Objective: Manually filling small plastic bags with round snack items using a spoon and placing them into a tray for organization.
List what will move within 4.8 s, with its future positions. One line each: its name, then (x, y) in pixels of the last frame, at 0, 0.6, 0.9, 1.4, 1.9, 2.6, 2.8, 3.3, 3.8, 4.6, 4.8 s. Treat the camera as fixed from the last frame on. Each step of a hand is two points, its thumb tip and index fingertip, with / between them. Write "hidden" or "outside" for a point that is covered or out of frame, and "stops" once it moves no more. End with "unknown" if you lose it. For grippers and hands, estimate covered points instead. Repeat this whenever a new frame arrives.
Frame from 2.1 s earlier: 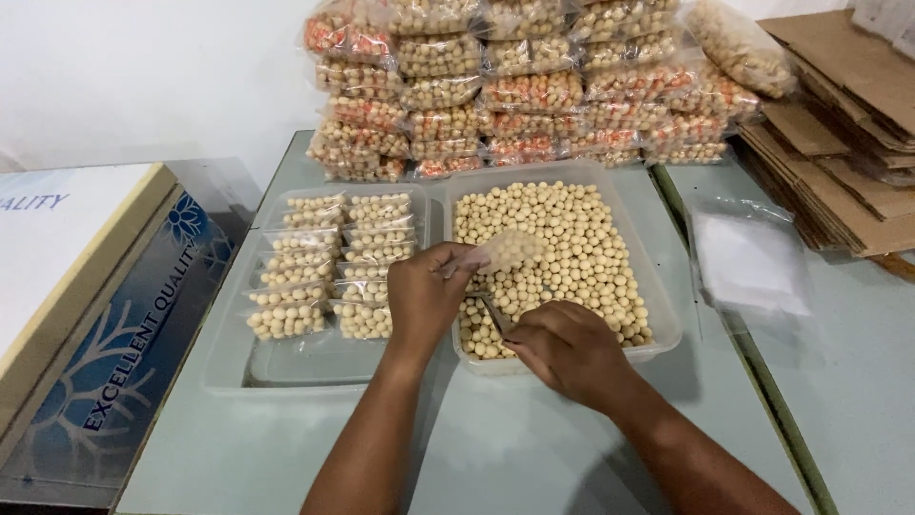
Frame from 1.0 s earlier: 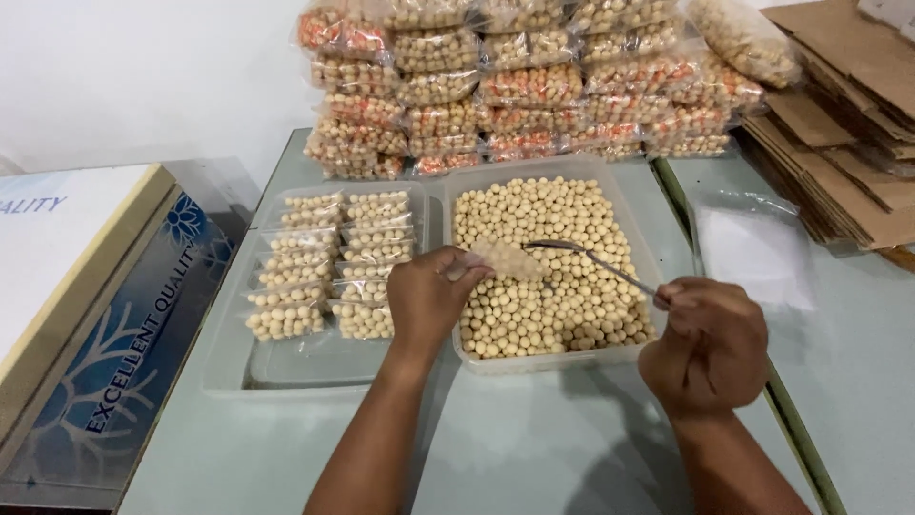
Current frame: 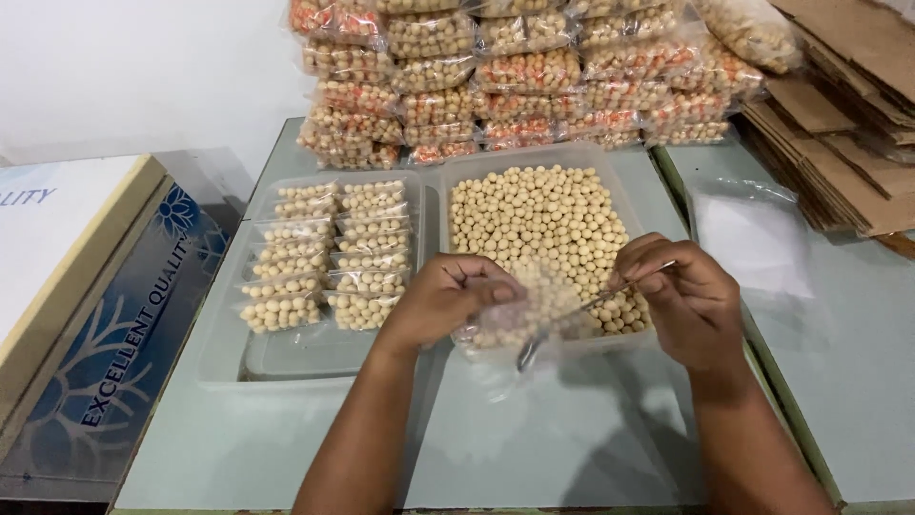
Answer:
small clear plastic bag of round snacks: (518, 310) (535, 285) (537, 302) (500, 269) (501, 267) (516, 277) (523, 279) (517, 287) (497, 250) (507, 264) (514, 274)
metal spoon: (583, 308) (578, 260) (562, 276) (654, 214) (590, 261) (599, 253) (626, 235) (593, 241) (586, 263) (592, 256) (616, 241)
left hand: (516, 297)/(521, 292) (503, 277)/(514, 276) (535, 383)/(538, 288) (524, 312)/(490, 242) (528, 320)/(483, 234) (535, 324)/(498, 242) (539, 329)/(502, 247) (540, 322)/(507, 244) (537, 287)/(479, 229) (535, 308)/(483, 236) (536, 322)/(492, 243)
right hand: (642, 275)/(630, 282) (632, 254)/(623, 252) (614, 263)/(608, 258) (738, 199)/(728, 198) (623, 234)/(615, 232) (650, 218)/(639, 218) (683, 201)/(672, 201) (650, 221)/(644, 205) (616, 232)/(614, 229) (636, 227)/(626, 231) (676, 217)/(662, 216)

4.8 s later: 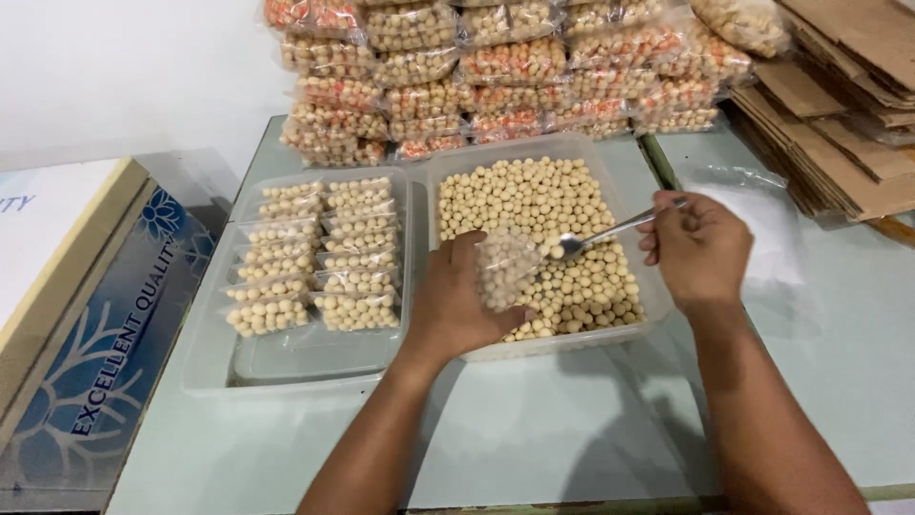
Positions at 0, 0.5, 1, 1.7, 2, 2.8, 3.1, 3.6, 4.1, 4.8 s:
small clear plastic bag of round snacks: (505, 269) (514, 277) (479, 238) (488, 249) (490, 253) (519, 272) (512, 262) (485, 247) (484, 248) (514, 270)
metal spoon: (608, 232) (591, 235) (605, 237) (584, 252) (585, 252) (609, 228) (613, 212) (575, 254) (583, 251) (621, 224)
left hand: (528, 317)/(482, 238) (536, 324)/(499, 243) (515, 268)/(467, 226) (528, 288)/(467, 228) (530, 296)/(470, 230) (539, 324)/(497, 242) (540, 317)/(493, 228) (528, 296)/(470, 226) (528, 293)/(463, 221) (536, 319)/(489, 239)
right hand: (667, 206)/(653, 205) (652, 208)/(644, 195) (642, 204)/(642, 202) (614, 228)/(604, 232) (622, 219)/(613, 231) (677, 195)/(664, 195) (690, 213)/(685, 196) (605, 222)/(601, 219) (619, 223)/(611, 231) (699, 196)/(681, 194)

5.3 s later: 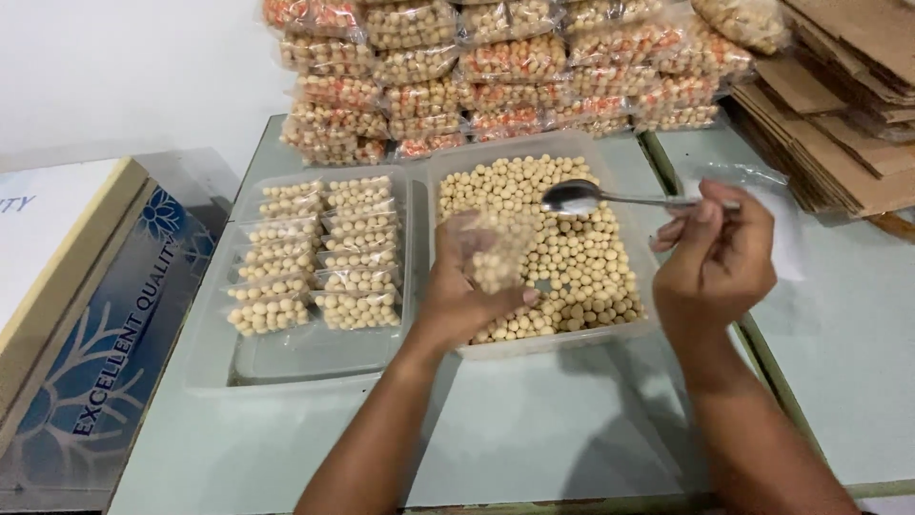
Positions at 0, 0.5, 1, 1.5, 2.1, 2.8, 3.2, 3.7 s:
small clear plastic bag of round snacks: (497, 250) (493, 251) (492, 256) (512, 270) (502, 253) (485, 249) (489, 253) (491, 256)
metal spoon: (632, 200) (578, 256) (584, 250) (618, 221) (622, 213) (576, 257) stops
left hand: (539, 297)/(475, 218) (528, 287)/(459, 216) (528, 302)/(463, 224) (537, 320)/(486, 235) (534, 289)/(479, 219) (528, 290)/(466, 223) (530, 300)/(468, 229) (528, 297)/(471, 228)
right hand: (716, 206)/(706, 189) (609, 220)/(605, 220) (625, 218)/(614, 227) (694, 194)/(673, 193) (687, 191)/(672, 185) (607, 228)/(602, 229) (619, 222)/(612, 229) (624, 213)/(615, 218)

